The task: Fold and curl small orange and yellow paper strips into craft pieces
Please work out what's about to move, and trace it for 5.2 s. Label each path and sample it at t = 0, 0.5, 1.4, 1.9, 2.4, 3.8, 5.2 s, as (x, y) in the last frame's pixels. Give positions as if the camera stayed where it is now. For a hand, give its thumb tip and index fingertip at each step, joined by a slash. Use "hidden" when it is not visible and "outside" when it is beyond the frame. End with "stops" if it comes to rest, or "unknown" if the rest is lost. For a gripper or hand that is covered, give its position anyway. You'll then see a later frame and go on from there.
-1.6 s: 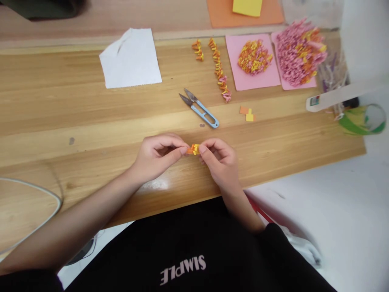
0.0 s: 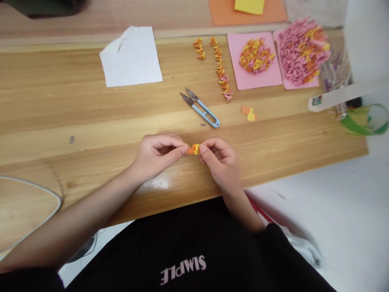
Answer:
left hand: (189, 149)/(190, 154) (189, 149)/(188, 155) (192, 152)/(189, 154) (193, 154)/(189, 155) (197, 158)/(187, 156) (192, 154)/(194, 152) (191, 150)/(194, 151)

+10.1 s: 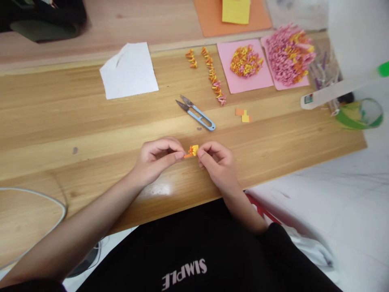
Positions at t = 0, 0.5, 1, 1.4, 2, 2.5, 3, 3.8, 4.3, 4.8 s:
left hand: (185, 155)/(184, 159) (188, 156)/(185, 158) (190, 158)/(191, 157) (189, 156)/(191, 158) (186, 155)/(191, 156) (187, 156)/(191, 157) (189, 156)/(190, 158) (191, 158)/(188, 159) (193, 163)/(188, 159) (187, 157)/(190, 157)

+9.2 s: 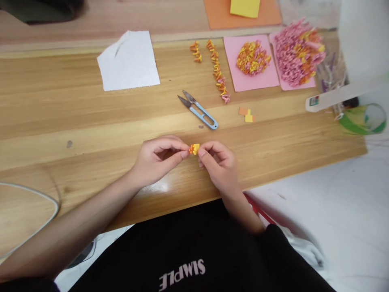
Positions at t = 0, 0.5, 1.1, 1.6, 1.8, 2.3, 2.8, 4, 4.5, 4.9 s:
small orange and yellow folded paper piece: (194, 149) (192, 151) (190, 157) (189, 158) (189, 157) (191, 155) (190, 155) (190, 155) (195, 150) (195, 150)
left hand: (189, 153)/(192, 154) (193, 157)/(188, 157) (196, 167)/(185, 162) (198, 171)/(184, 165) (196, 171)/(185, 164) (192, 164)/(188, 162) (192, 164)/(187, 162) (193, 164)/(186, 162) (193, 165)/(190, 161) (192, 160)/(191, 160)
right hand: (198, 149)/(200, 155) (197, 150)/(198, 157) (193, 156)/(193, 161) (192, 156)/(192, 163) (193, 155)/(193, 162) (195, 153)/(196, 160) (194, 153)/(195, 160) (195, 153)/(196, 159) (200, 147)/(199, 154) (200, 148)/(201, 154)

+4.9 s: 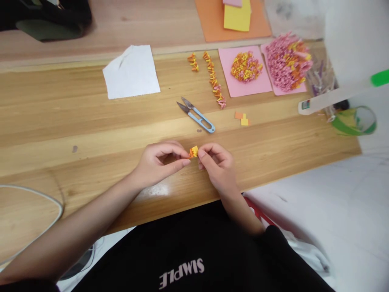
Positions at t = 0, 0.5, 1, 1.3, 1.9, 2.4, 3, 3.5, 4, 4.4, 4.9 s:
small orange and yellow folded paper piece: (193, 152) (193, 152) (192, 154) (191, 157) (192, 156) (192, 155) (192, 155) (191, 157) (190, 158) (190, 156) (190, 161)
left hand: (191, 162)/(190, 162) (190, 161)/(190, 162) (193, 163)/(187, 163) (194, 166)/(186, 165) (191, 167)/(189, 163) (189, 162)/(190, 162) (189, 161)/(190, 163) (192, 165)/(188, 164) (193, 169)/(184, 165) (191, 161)/(185, 165) (192, 170)/(185, 169)
right hand: (198, 151)/(199, 156) (198, 150)/(199, 156) (197, 152)/(196, 156) (194, 157)/(194, 160) (195, 156)/(196, 160) (196, 156)/(196, 160) (196, 155)/(196, 159) (194, 157)/(194, 161) (193, 158)/(194, 164) stops

